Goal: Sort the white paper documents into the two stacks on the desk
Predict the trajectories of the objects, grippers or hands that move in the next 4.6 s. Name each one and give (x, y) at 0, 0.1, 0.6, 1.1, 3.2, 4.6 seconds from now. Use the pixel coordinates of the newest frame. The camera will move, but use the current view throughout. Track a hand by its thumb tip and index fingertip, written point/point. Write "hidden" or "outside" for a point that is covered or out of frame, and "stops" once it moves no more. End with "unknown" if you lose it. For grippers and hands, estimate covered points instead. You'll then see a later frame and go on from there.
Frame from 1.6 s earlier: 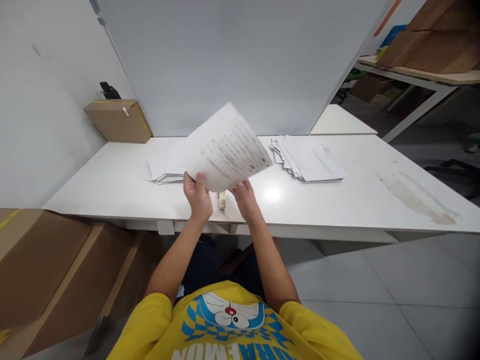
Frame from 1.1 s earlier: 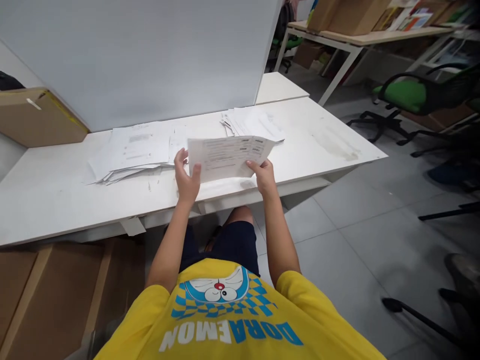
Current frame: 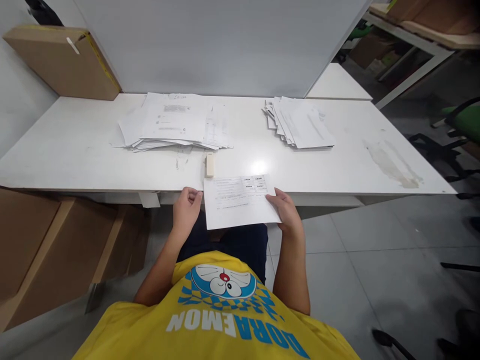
printed paper sheets with tables: (239, 201) (241, 199) (239, 201) (240, 200) hidden (296, 123)
printed paper sheets with gray text bars: (174, 117) (174, 117) (174, 117) (174, 117) (174, 117) (198, 125)
left hand: (201, 193)/(198, 196) (198, 189)/(196, 186) (210, 186)/(211, 167) (210, 184)/(212, 167) (188, 175)/(198, 154) (174, 151)/(169, 132)

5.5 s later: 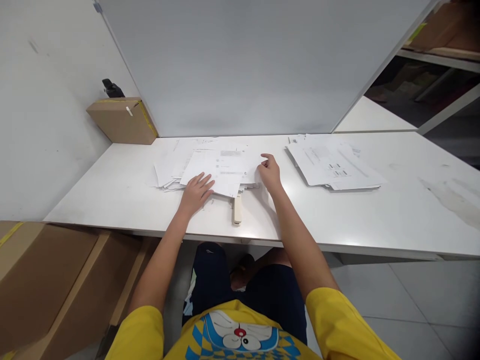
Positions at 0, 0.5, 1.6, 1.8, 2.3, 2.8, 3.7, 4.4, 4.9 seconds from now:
printed paper sheets with gray text bars: (229, 165) (228, 166) (231, 162) (232, 162) (227, 162) (225, 163) (220, 162) (221, 168) (220, 167)
left hand: (212, 190)/(215, 183) (212, 188)/(215, 183) (209, 186)/(213, 181) (210, 186)/(213, 181) (210, 187)/(213, 182) (211, 190)/(214, 182) (203, 184)/(200, 170) (196, 185)/(191, 170) (196, 181)/(192, 173)
right hand: (260, 169)/(260, 157) (257, 170)/(257, 158) (248, 169)/(248, 166) (248, 168)/(249, 165) (243, 172)/(243, 166) (244, 173)/(244, 165) (244, 170)/(243, 159) (247, 169)/(246, 159) (248, 168)/(246, 158)

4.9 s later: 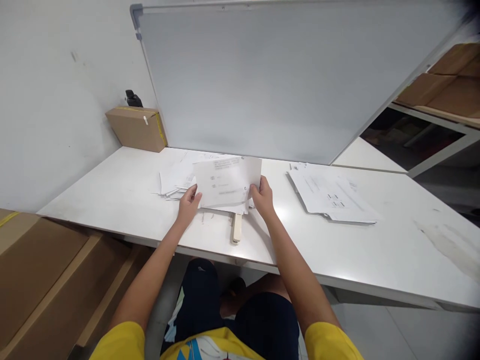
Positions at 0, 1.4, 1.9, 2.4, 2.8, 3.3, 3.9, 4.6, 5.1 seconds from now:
printed paper sheets with gray text bars: (227, 182) (218, 185) (221, 187) (223, 187) (268, 198) (310, 231) (307, 221) (306, 266) (279, 291)
left hand: (201, 192)/(197, 184) (194, 189)/(192, 185) (199, 191)/(198, 191) (199, 193)/(191, 205) (232, 191)/(217, 204) (285, 214)/(277, 211) (276, 212)/(270, 213) (271, 257)/(259, 236) (241, 281)/(233, 256)
right hand: (253, 186)/(252, 177) (245, 186)/(248, 187) (247, 184)/(250, 184) (250, 183)/(251, 186) (310, 202)/(308, 191) (359, 238)/(364, 225) (344, 241)/(340, 242) (358, 291)/(351, 280) (328, 316)/(321, 302)

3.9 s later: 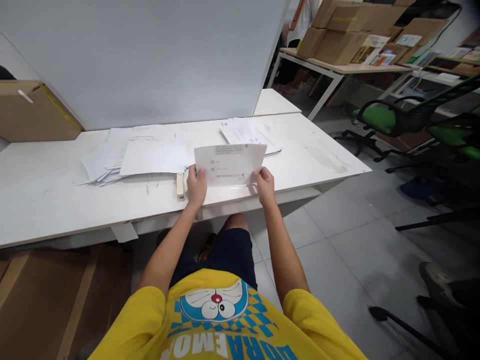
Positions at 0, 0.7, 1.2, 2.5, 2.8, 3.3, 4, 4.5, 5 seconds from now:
printed paper sheets with gray text bars: (229, 166) (231, 197) (218, 224) (216, 210) (214, 209) (214, 209) (234, 182) (241, 153) (242, 149)
left hand: (203, 166)/(202, 170) (202, 200)/(194, 189) (189, 229)/(180, 215) (182, 224)/(179, 212) (189, 208)/(187, 190) (194, 202)/(196, 187) (193, 181)/(194, 171) (190, 182)/(192, 173) (186, 178)/(187, 168)
right hand: (254, 172)/(254, 174) (263, 199)/(260, 195) (250, 223)/(247, 218) (243, 214)/(242, 211) (242, 213)/(242, 211) (237, 212)/(237, 208) (259, 191)/(259, 186) (262, 166)/(264, 161) (263, 161)/(264, 156)

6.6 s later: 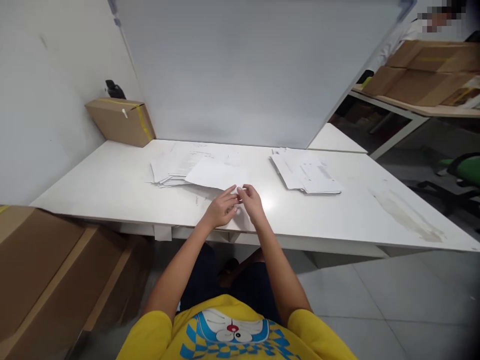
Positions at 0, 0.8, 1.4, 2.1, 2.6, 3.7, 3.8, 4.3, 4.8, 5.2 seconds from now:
blank white paper sheets: (215, 175) (296, 225) (297, 221) (283, 209) (284, 208) (266, 224) (265, 226) (341, 198) (313, 169) (315, 172)
left hand: (238, 209)/(244, 207) (203, 185)/(207, 183) (207, 184)/(209, 180) (250, 206)/(243, 194) (248, 207)/(247, 194) (240, 202)/(245, 198) (240, 203)/(245, 199) (240, 203)/(243, 195) stops
right hand: (241, 187)/(241, 188) (318, 250)/(321, 247) (318, 243)/(314, 245) (310, 219)/(303, 214) (304, 211)/(301, 207) (288, 235)/(285, 223) (288, 234)/(286, 223) (358, 216)/(356, 205) (296, 188)/(297, 182) (322, 196)/(324, 186)

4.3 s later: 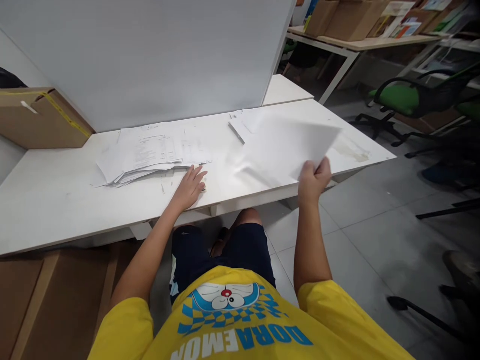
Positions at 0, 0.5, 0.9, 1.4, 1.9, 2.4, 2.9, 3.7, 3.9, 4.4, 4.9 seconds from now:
blank white paper sheets: (289, 150) (265, 129) (268, 133) (268, 130) (268, 131) (259, 135) stops
printed paper form sheets: (155, 148) (155, 148) (155, 148) (155, 148) (161, 153) (175, 162) (187, 157) (211, 155) (219, 154) (256, 166) (249, 169)
left hand: (205, 183)/(208, 174) (203, 183)/(206, 175) (202, 184)/(205, 174) (163, 169)/(160, 158) (157, 172)/(152, 165) (158, 179)/(164, 166) (166, 179)/(163, 162) (175, 168)/(161, 151) (195, 164)/(191, 154) (228, 183)/(231, 175) (223, 185)/(216, 170)
right hand: (304, 163)/(303, 153) (256, 152)/(256, 146) (279, 153)/(279, 143) (277, 151)/(282, 143) (275, 153)/(277, 144) (216, 154)/(215, 155) (207, 151)/(208, 149) unknown

